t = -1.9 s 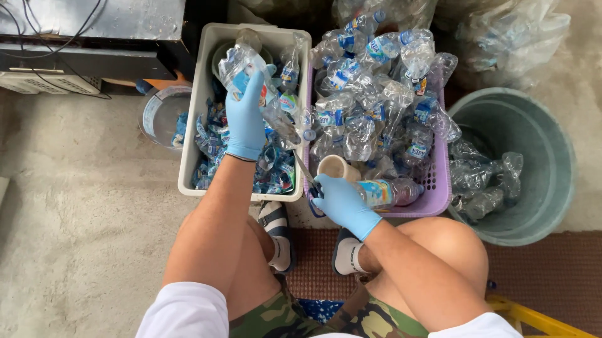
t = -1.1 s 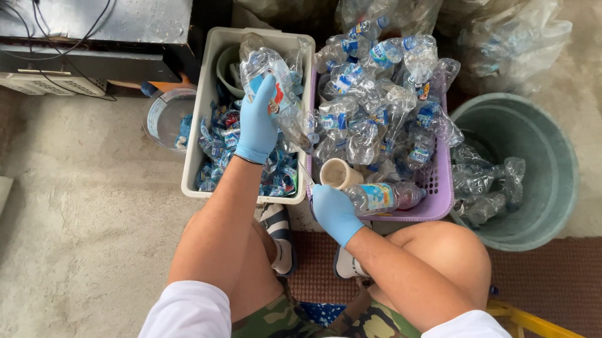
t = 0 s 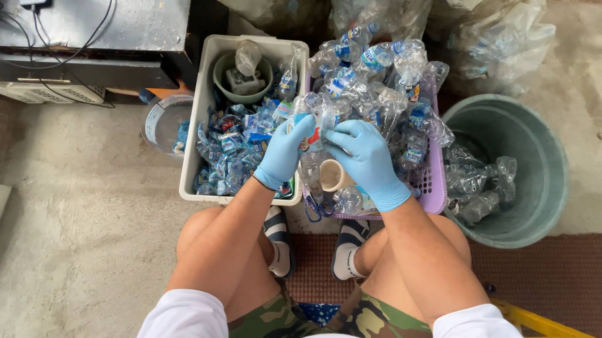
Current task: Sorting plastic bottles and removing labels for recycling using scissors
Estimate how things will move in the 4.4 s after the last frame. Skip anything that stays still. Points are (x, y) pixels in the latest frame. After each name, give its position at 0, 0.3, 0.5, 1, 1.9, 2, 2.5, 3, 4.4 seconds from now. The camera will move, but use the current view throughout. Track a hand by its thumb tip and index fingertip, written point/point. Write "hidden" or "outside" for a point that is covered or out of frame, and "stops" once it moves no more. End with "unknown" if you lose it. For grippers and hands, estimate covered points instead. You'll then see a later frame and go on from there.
crumpled clear plastic bottle: (313, 139) (320, 140) (320, 139) (320, 137) (318, 142) (317, 142) (320, 137) (315, 138) (323, 149)
red, white and blue label: (309, 131) (316, 135) (315, 132) (320, 127) (325, 125) (325, 125) (316, 122) (312, 119) (331, 135)
left hand: (312, 121)/(311, 129) (317, 122)/(316, 126) (314, 124)/(312, 125) (310, 111)/(305, 94) (319, 138)/(319, 120) (319, 135)/(319, 120) (319, 129)/(318, 120) (312, 129)/(310, 120) (319, 136)/(316, 137)
right hand: (326, 142)/(323, 134) (333, 134)/(330, 134) (346, 128)/(345, 128) (334, 135)/(336, 131) (370, 115)/(369, 112) (373, 112)/(371, 111) (332, 132)/(340, 135) (370, 125)/(365, 110) (339, 138)/(346, 152)

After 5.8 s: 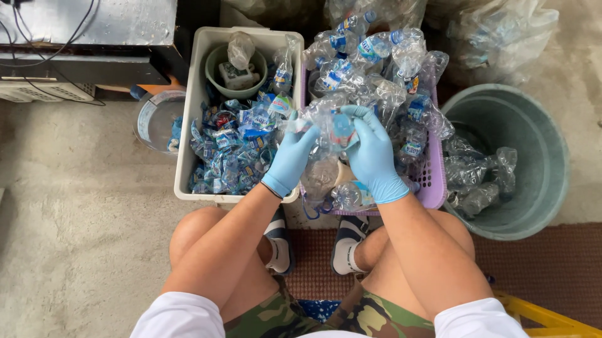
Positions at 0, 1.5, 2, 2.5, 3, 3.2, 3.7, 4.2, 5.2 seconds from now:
crumpled clear plastic bottle: (322, 146) (205, 110) (211, 104) (283, 88) (477, 119) (497, 170) (479, 174) stops
red, white and blue label: (342, 130) (269, 145) (265, 128) hidden hidden hidden hidden hidden hidden
crushed clear bottle with blue neck ring: (408, 57) (408, 57) (408, 57) (408, 57) (408, 57) (408, 57) (408, 57) (408, 57) (443, 122)
blue and yellow label: (408, 83) (408, 83) (408, 83) (408, 83) (408, 83) (408, 83) (408, 83) (408, 83) (436, 110)
left hand: (315, 126)/(311, 123) (172, 88)/(182, 73) (180, 95)/(185, 80) (259, 87)/(256, 76) (357, 90)/(360, 72) (400, 105)/(406, 88) (423, 132)/(428, 120) (408, 135)/(413, 121) (426, 122)/(389, 97)
right hand: (355, 121)/(344, 108) (268, 131)/(270, 130) (276, 137)/(272, 114) (297, 129)/(306, 109) (494, 145)/(496, 140) (501, 178)/(499, 177) (493, 195)/(482, 200) (442, 135)/(468, 130) (459, 146)/(451, 152)

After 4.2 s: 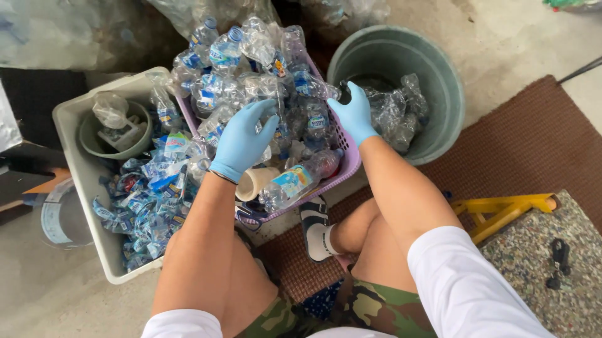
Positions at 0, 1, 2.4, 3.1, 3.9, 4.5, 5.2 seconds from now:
blue-handled scissors: (246, 217) (246, 217) (246, 217) (243, 212) (239, 207) (231, 205) (209, 180)
crushed clear bottle with blue neck ring: (263, 49) (304, 92) (168, 184) (172, 173) (146, 151) (134, 155) (149, 144)
blue and yellow label: (276, 67) (293, 84) (166, 167) (145, 156) (135, 147) (121, 152) (144, 142)
left hand: (275, 120)/(274, 105) (277, 103)/(246, 93) (134, 156)/(138, 153) (148, 146)/(156, 164) (134, 168)/(122, 143) (68, 157)/(93, 133) (114, 150)/(107, 135)
right hand: (327, 98)/(348, 82) (331, 106)/(332, 113) (172, 234)/(165, 225) (192, 210)/(200, 196) (259, 221)/(263, 215) (248, 217)/(241, 200) (209, 194)/(196, 185)

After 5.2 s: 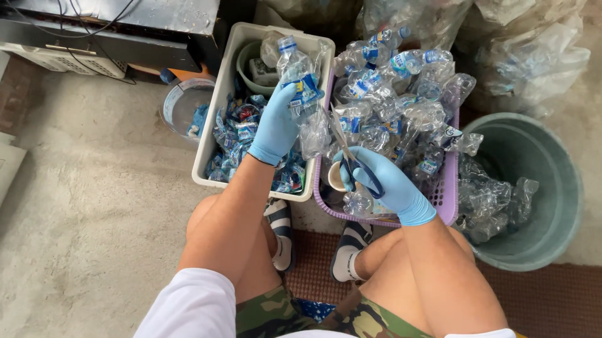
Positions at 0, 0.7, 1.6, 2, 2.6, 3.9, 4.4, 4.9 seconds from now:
blue-handled scissors: (349, 158) (341, 157) (343, 153) (346, 156) (320, 190) (325, 197) stops
crushed clear bottle with blue neck ring: (305, 97) (315, 113) (318, 117) (298, 99) (304, 103) (357, 121) (357, 119) (354, 117)
blue and yellow label: (304, 93) (317, 109) (320, 110) (298, 90) (303, 91) (355, 115) (329, 117) (330, 119)
left hand: (291, 87)/(289, 72) (311, 96)/(307, 79) (311, 100)/(310, 82) (286, 79)/(288, 72) (292, 88)/(294, 72) (344, 112)/(340, 100) (339, 116)/(333, 113) (344, 113)/(328, 110)
right hand: (349, 170)/(339, 156) (343, 163)/(330, 159) (340, 157)/(334, 157) (338, 164)/(333, 155) (318, 201)/(328, 187) (350, 152)/(376, 106) (356, 166)/(355, 137) (334, 155)/(375, 104)

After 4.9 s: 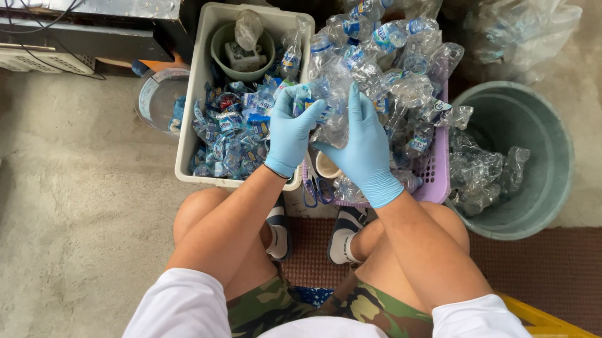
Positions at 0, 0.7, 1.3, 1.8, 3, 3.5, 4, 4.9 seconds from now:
crushed clear bottle with blue neck ring: (334, 99) (332, 109) (330, 111) (347, 93) (322, 106) (366, 89) (519, 103) (511, 173)
blue and yellow label: (309, 103) (305, 109) (308, 117) (275, 92) hidden hidden hidden hidden
left hand: (323, 96)/(306, 94) (320, 100)/(319, 90) (313, 105)/(312, 110) (272, 95)/(265, 84) (299, 70)/(296, 66) (337, 74)/(335, 61) (382, 97)/(384, 86) (391, 111)/(399, 101)
right hand: (317, 141)/(355, 83) (340, 138)/(333, 103) (333, 138)/(325, 111) (346, 120)/(344, 98) (334, 115)/(337, 107) (378, 124)/(383, 111) (518, 128)/(508, 129) (528, 180)/(507, 190)

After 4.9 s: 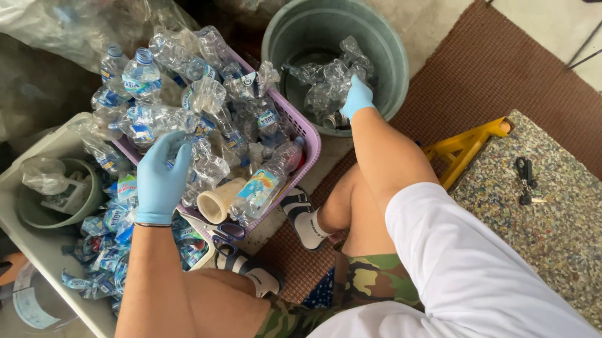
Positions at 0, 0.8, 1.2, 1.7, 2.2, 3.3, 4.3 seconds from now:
crushed clear bottle with blue neck ring: (346, 75) (319, 96) stops
clear bottle with Aqua label: (142, 81) (142, 81) (142, 81) (153, 110) (112, 230) (148, 215) (86, 216)
left hand: (187, 147)/(185, 134) (164, 169)/(152, 157) (138, 208)/(126, 199) (131, 226)/(118, 216) (51, 242)/(42, 205) (121, 192)/(101, 201) (54, 219)/(35, 207)
right hand: (358, 71)/(359, 87) (214, 105)/(225, 82) (194, 96)/(211, 81) (163, 126)/(171, 100) (143, 235)/(121, 207) (183, 236)/(176, 228) (179, 247)/(178, 222)

